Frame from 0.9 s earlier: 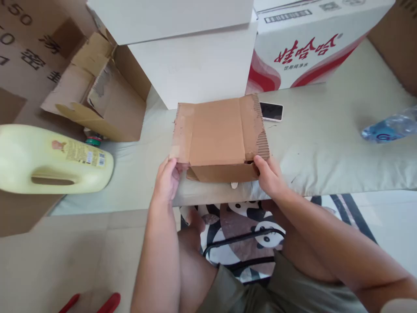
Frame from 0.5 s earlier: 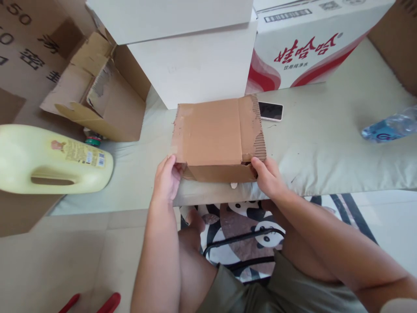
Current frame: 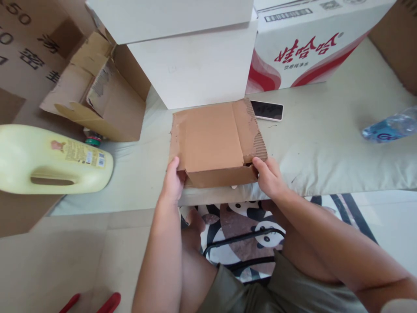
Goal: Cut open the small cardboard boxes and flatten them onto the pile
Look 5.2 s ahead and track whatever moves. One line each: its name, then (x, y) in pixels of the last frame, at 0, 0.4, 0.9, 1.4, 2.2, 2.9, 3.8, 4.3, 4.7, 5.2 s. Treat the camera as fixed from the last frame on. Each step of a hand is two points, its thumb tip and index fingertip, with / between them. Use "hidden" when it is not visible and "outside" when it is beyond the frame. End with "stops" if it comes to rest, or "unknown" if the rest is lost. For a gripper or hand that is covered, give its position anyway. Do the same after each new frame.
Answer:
small brown cardboard box: (215, 142) (214, 145) (207, 157) (212, 165) (202, 161) (196, 155) (281, 100) (361, 47) stops
small brown cardboard box: (103, 100) (103, 100) (103, 100) (103, 100) (103, 100) (103, 100) (103, 100) (103, 100) (103, 100) (93, 123)
left hand: (177, 155)/(187, 152) (158, 154)/(175, 156) (166, 149)/(172, 158) (178, 158)/(175, 158) unknown
right hand: (252, 157)/(257, 171) (254, 158)/(252, 168) (252, 166)/(259, 177) (260, 162)/(261, 169) (257, 152)/(259, 165) (245, 156)/(248, 159) unknown

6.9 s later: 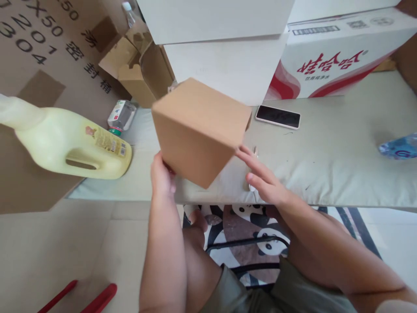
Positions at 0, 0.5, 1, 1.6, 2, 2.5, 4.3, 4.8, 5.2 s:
small brown cardboard box: (201, 130) (217, 150) (210, 167) (208, 161) (210, 161) (211, 161) (209, 163) (210, 145) (212, 146)
white utility knife: (252, 170) (252, 170) (251, 173) (287, 169) (276, 172) (273, 180) hidden (260, 184) (260, 184)
right hand: (242, 178)/(229, 155) (248, 161)/(242, 157) (249, 171)/(249, 156) (272, 165)/(258, 162) (247, 168)/(240, 170) (245, 168)/(236, 176) (240, 175)/(233, 152) (250, 187)/(245, 151) (243, 164)/(245, 164)

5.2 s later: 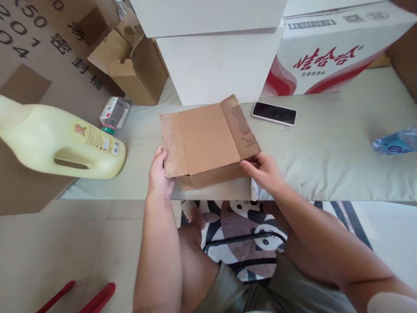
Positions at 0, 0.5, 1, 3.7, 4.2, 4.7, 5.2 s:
small brown cardboard box: (207, 143) (209, 166) (204, 160) hidden (390, 62) stops
small brown cardboard box: (131, 67) (131, 67) (131, 67) (131, 67) (131, 67) (131, 67) (137, 75)
left hand: (167, 150)/(167, 149) (166, 147)/(175, 156) (153, 145)/(164, 147) (171, 152)/(174, 148) (163, 150)/(165, 148) (127, 168)/(131, 169) (106, 170)/(111, 171)
right hand: (239, 161)/(241, 162) (260, 158)/(256, 171) (255, 151)/(256, 165) unknown

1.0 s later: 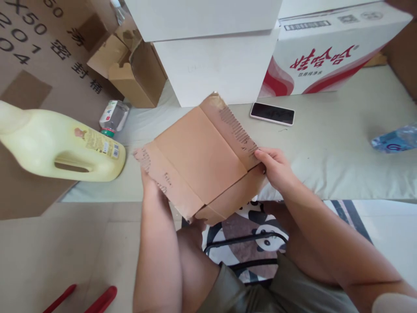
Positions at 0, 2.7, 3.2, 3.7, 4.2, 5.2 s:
small brown cardboard box: (203, 161) hidden (386, 60) stops
small brown cardboard box: (130, 70) (130, 70) (130, 70) (130, 70) (137, 79) (215, 167)
left hand: (152, 147)/(163, 149) (170, 153)/(173, 150) (162, 152)/(164, 150) (127, 171)/(130, 172) (106, 173)/(111, 174) (178, 148)/(180, 141)

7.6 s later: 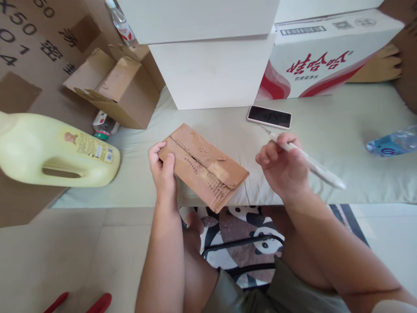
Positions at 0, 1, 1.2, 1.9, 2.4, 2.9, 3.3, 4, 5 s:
small brown cardboard box: (203, 167) (203, 167) (201, 167) (203, 167) (191, 163) (191, 162) (206, 160) (203, 156) (198, 155)
white utility knife: (303, 159) (251, 204) (255, 201) (269, 209) (266, 162) (250, 159) stops
left hand: (172, 154)/(164, 147) (172, 155)/(164, 147) (172, 155)/(164, 148) (172, 155)/(165, 147) (147, 151)/(145, 150) (152, 153)/(153, 153) (159, 152)/(168, 154) (142, 154)/(166, 150) (121, 158)/(155, 158)
right hand: (285, 145)/(275, 145) (233, 191)/(228, 193) (234, 190)/(229, 190) (248, 197)/(248, 204) (251, 155)/(249, 150) (231, 177)/(222, 157) (245, 166)/(232, 152) (235, 167)/(238, 151) (236, 164)/(241, 161)

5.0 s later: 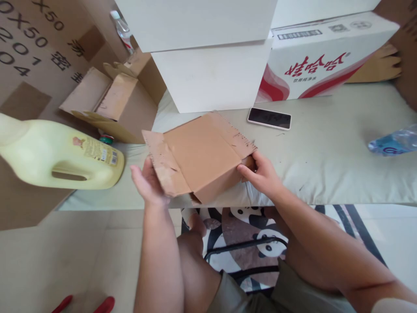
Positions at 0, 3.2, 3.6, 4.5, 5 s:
small brown cardboard box: (199, 156) (194, 149) (196, 144) stops
left hand: (126, 161)/(158, 161) (160, 154)/(158, 151) (170, 156)/(161, 146) stops
right hand: (237, 166)/(242, 162) (246, 157)/(250, 138) (232, 176)/(237, 144) (233, 172)/(238, 143) (233, 172)/(235, 146)

